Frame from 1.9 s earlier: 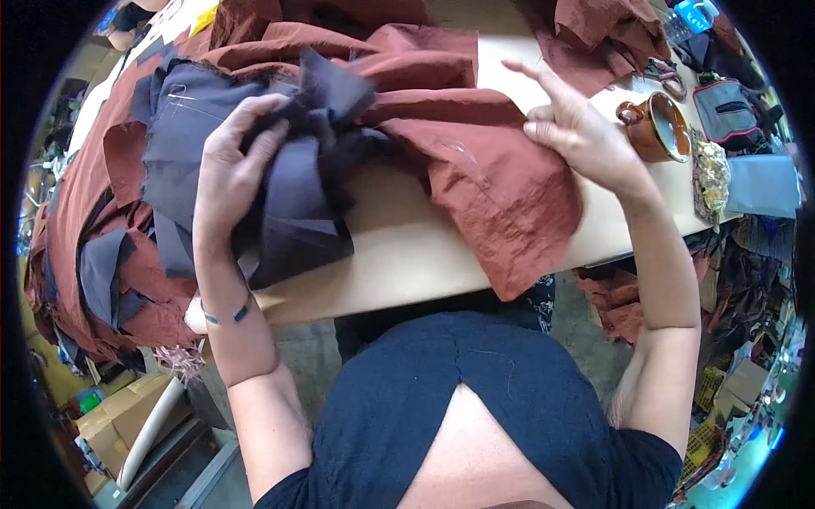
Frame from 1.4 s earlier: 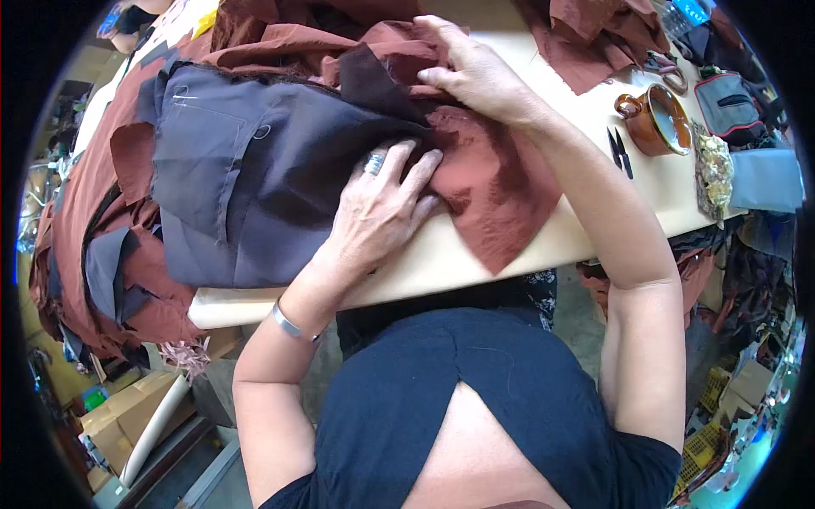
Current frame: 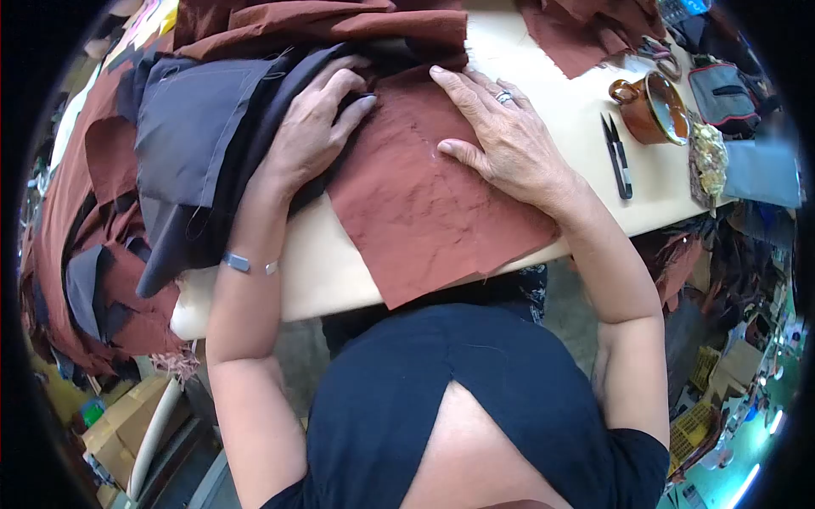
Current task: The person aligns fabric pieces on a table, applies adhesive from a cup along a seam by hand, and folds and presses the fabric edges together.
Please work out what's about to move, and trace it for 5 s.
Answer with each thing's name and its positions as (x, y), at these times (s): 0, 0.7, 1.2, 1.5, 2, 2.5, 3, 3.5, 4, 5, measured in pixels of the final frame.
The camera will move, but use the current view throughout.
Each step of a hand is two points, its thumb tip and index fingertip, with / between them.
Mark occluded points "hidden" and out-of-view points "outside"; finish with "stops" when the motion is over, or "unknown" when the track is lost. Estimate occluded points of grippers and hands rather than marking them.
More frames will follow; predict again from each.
rust-red garment piece with dark lining: (376, 146) (392, 120) (375, 139) (369, 147) (367, 154) (371, 152) (372, 154) (370, 153) (375, 152) (377, 134)
left hand: (368, 103)/(358, 90) (360, 103)/(354, 90) (357, 102)/(355, 88) (354, 100)/(354, 85) (366, 100)/(358, 82) (366, 99)/(351, 80) (364, 97)/(351, 80) (365, 100)/(351, 85) (363, 98)/(350, 81) (349, 96)/(349, 84)
right hand: (452, 138)/(438, 74) (653, 143)/(666, 110) (462, 119)/(452, 110) (408, 90)/(384, 84) (430, 113)/(397, 109) (447, 141)/(424, 136) (456, 166)/(428, 152) (472, 213)/(450, 186) (493, 255)/(471, 226) (659, 148)/(668, 109)

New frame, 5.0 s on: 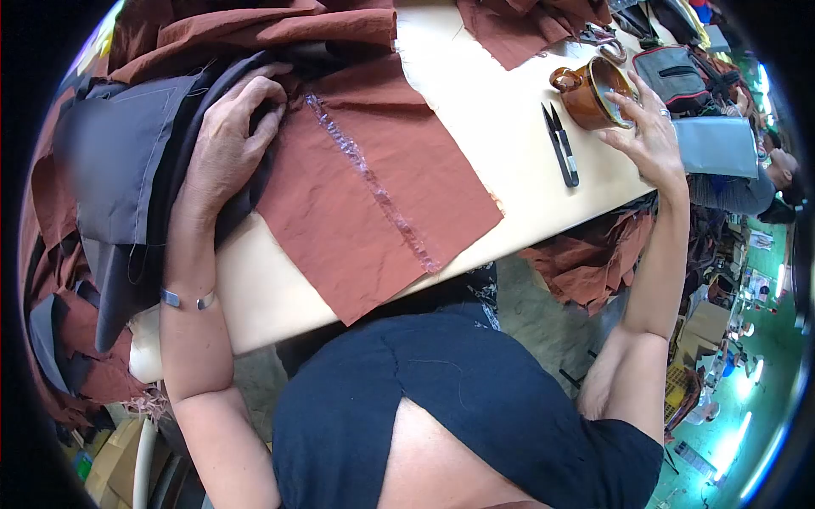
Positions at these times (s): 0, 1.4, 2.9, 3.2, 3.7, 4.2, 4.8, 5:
rust-red garment piece with dark lining: (306, 146) (290, 153) (290, 156) (291, 156) (287, 158) (287, 156) (287, 148) (276, 128)
left hand: (275, 109)/(275, 96) (255, 96)/(267, 77) (267, 94)/(267, 85) (268, 94)/(265, 87) (262, 98)/(264, 88) (266, 98)/(265, 89) (270, 98)/(278, 71) (265, 88)/(273, 59)
right hand: (605, 132)/(613, 93) (334, 94)/(297, 89) (418, 233)/(392, 224) (442, 278)/(424, 270) (392, 152)/(344, 149) (449, 276)/(440, 275) (430, 234)/(402, 209) (434, 219)/(406, 206)

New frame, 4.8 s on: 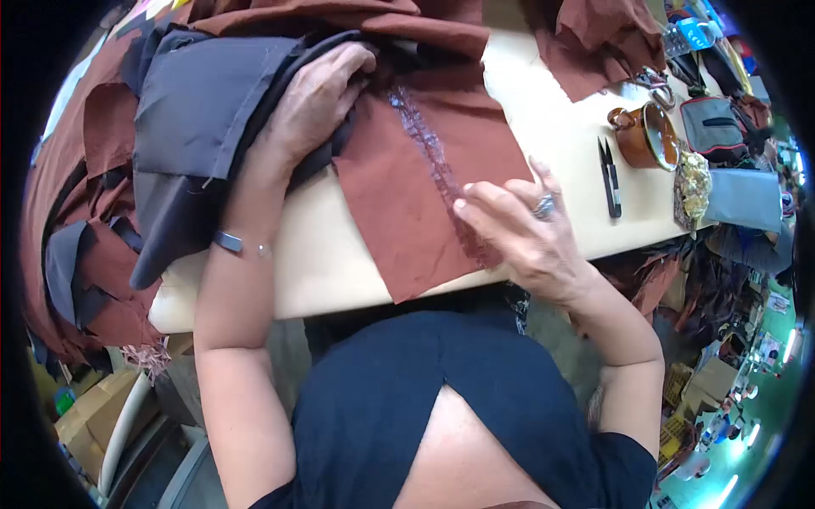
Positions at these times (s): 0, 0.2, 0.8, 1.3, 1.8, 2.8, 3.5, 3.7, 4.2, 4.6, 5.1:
rust-red garment piece with dark lining: (369, 134) (363, 112) (305, 104) (317, 95) (306, 34) (364, 124) (358, 143) (359, 147) (356, 159) (382, 148) (383, 151)
left hand: (361, 84)/(374, 60) (358, 73)/(370, 48) (372, 107)/(398, 91) (384, 126)/(403, 104) (360, 98)/(385, 90) (333, 179)/(358, 164) (362, 240)/(387, 212) (373, 249)/(396, 214) (394, 268)/(404, 244) (387, 185)/(399, 107) (390, 192)/(396, 106)

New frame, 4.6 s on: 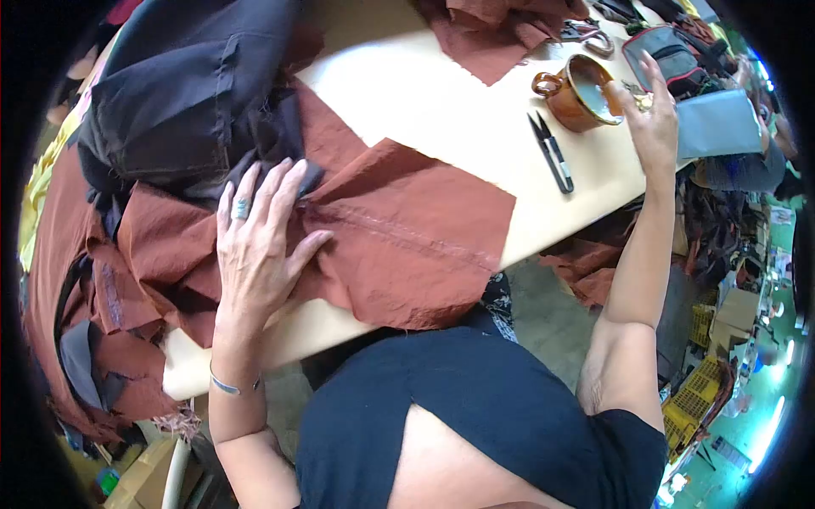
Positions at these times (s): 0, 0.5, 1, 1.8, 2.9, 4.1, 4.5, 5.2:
rust-red garment piece with dark lining: (299, 204) (301, 206) (290, 215) (286, 208) (288, 217) (275, 198) stops
glue-crusted cup cover: (643, 104) (662, 120) (600, 76) (606, 87) stops
left hand: (317, 234)/(299, 162) (322, 238)/(297, 162) (318, 238)/(294, 166) (266, 215)/(270, 175) (407, 236)/(406, 221) (384, 228)/(384, 210) (378, 228)/(376, 216) (377, 235)/(389, 220)
right hand: (614, 82)/(644, 52) (653, 106)/(697, 101) (607, 74)/(642, 29) (391, 174)/(354, 133) (402, 164)/(374, 131) (404, 155)/(377, 123) (402, 155)/(365, 126) (401, 161)/(366, 132)

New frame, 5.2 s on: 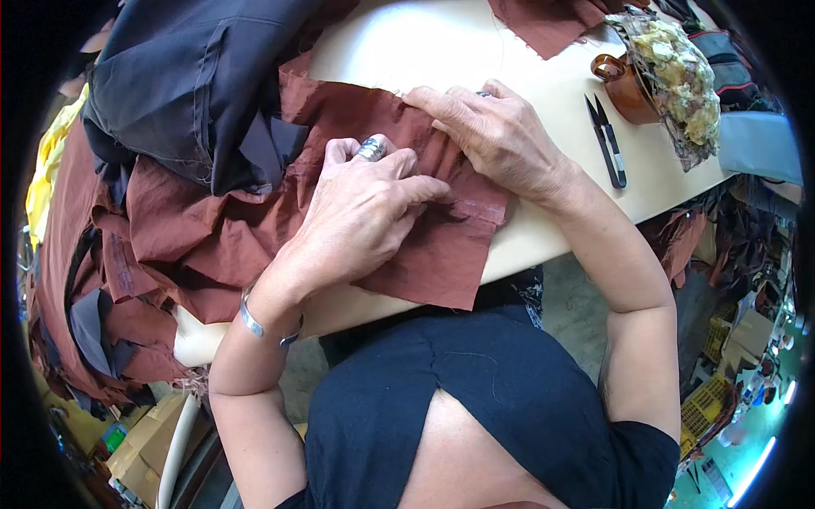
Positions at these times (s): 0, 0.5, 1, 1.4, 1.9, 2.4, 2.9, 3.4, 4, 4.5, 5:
left hand: (411, 211)/(426, 195) (431, 210)/(449, 204) (451, 218)/(474, 214) (430, 220)/(472, 202) (409, 223)/(417, 210) (402, 218)/(424, 196) (402, 203)/(424, 187) (403, 218)/(425, 198) (405, 228)/(416, 210) (390, 215)/(414, 193) (391, 197)/(411, 175)
right hand: (444, 130)/(406, 94) (438, 132)/(401, 96) (437, 135)/(403, 97) (437, 127)/(408, 96) (436, 129)/(403, 101) (441, 125)/(408, 98) (450, 122)/(414, 92) (450, 124)/(423, 97) (453, 117)/(433, 85) (458, 114)/(442, 84) (472, 117)/(452, 87)

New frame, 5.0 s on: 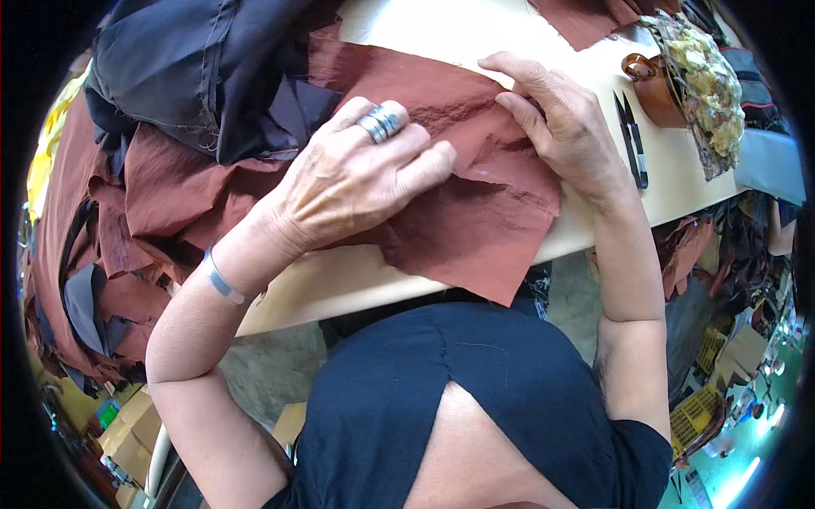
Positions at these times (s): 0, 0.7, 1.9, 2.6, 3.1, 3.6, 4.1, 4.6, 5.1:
rust-red garment piece with dark lining: (306, 134) (302, 130) (349, 87) (334, 118) (291, 123) (337, 132) (291, 115) (308, 124) (310, 123)
left hand: (411, 175)/(434, 154) (399, 169)/(418, 148) (355, 164)/(375, 141) (341, 165)/(342, 147) (270, 132)/(275, 109) (351, 83)/(336, 46) (395, 182)/(416, 152) (462, 219)/(483, 182) (454, 234)/(491, 209)
right hand: (501, 99)/(485, 66) (502, 92)/(485, 56) (507, 91)/(492, 60) (507, 90)/(490, 60) (453, 72)/(428, 36) (462, 92)/(438, 56) (458, 89)/(438, 52) (497, 126)/(477, 68) (501, 135)/(486, 79)

